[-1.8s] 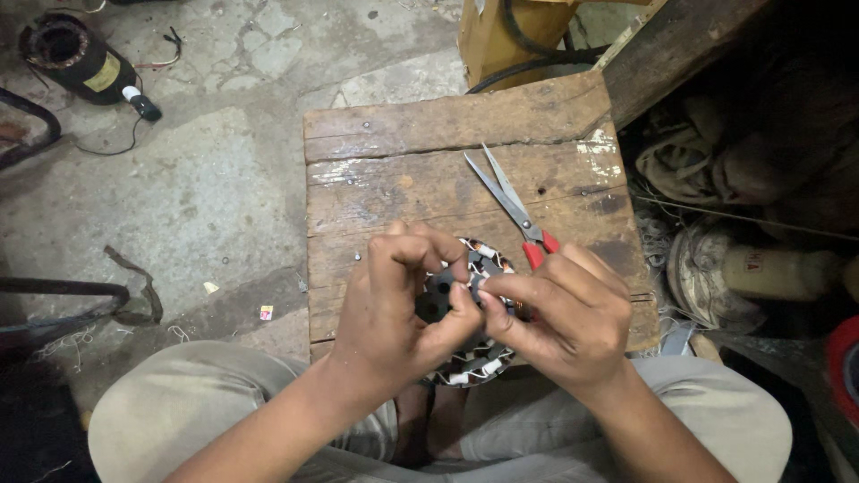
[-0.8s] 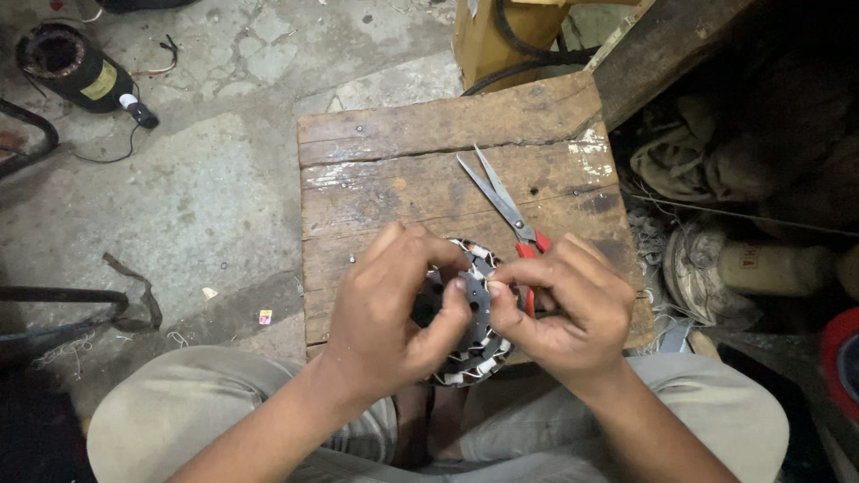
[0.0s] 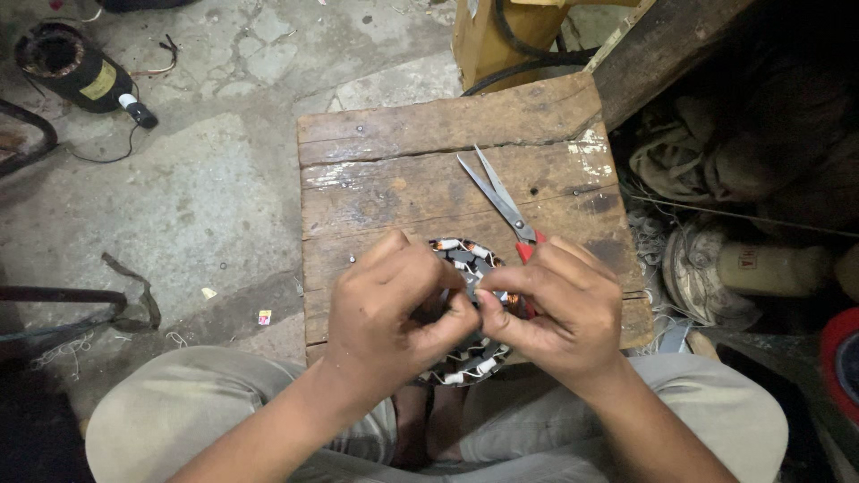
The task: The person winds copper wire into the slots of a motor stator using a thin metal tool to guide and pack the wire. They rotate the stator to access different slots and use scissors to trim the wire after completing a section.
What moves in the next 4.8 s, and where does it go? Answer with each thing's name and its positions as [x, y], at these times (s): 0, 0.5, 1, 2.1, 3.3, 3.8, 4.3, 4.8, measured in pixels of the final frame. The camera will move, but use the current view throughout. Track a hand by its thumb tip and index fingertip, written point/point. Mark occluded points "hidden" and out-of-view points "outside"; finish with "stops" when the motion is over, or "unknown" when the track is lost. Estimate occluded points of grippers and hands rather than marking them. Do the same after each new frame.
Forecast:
round motor stator with copper windings and white insulation: [456, 313] [461, 313] [468, 312] [469, 325] [456, 314] stops
left hand: [466, 295]/[444, 290] [454, 275]/[447, 263] [473, 277]/[464, 263] [470, 273]/[460, 266] [470, 297]/[464, 280] [469, 300]/[449, 284] [462, 288]/[448, 263] [463, 279]/[433, 256]
right hand: [475, 292]/[492, 282] [491, 283]/[506, 272] [497, 282]/[512, 267] [501, 275]/[516, 269] [492, 289]/[503, 280] [485, 297]/[496, 287] [483, 293]/[494, 281] [484, 289]/[490, 273]

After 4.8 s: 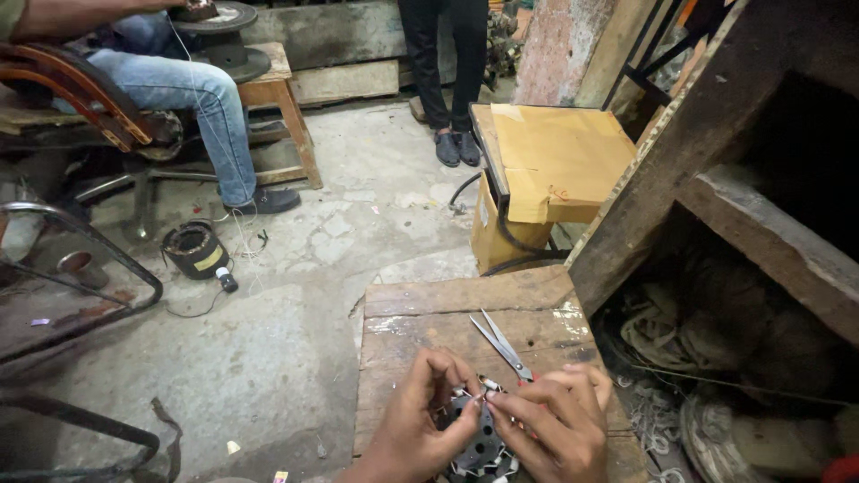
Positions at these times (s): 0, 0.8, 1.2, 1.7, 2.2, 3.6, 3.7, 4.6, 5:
left hand: [478, 406]/[455, 383] [481, 405]/[463, 396] [480, 404]/[466, 391] [479, 409]/[469, 388] [478, 407]/[467, 389] [471, 399]/[493, 361] [472, 393]/[486, 350] [459, 399]/[440, 310] [457, 399]/[440, 311]
right hand: [493, 412]/[496, 395] [494, 408]/[500, 392] [492, 408]/[498, 389] [493, 407]/[499, 391] [490, 404]/[495, 389] [503, 409]/[512, 400] [508, 409]/[517, 403] [499, 417]/[511, 418] [494, 419]/[507, 420]

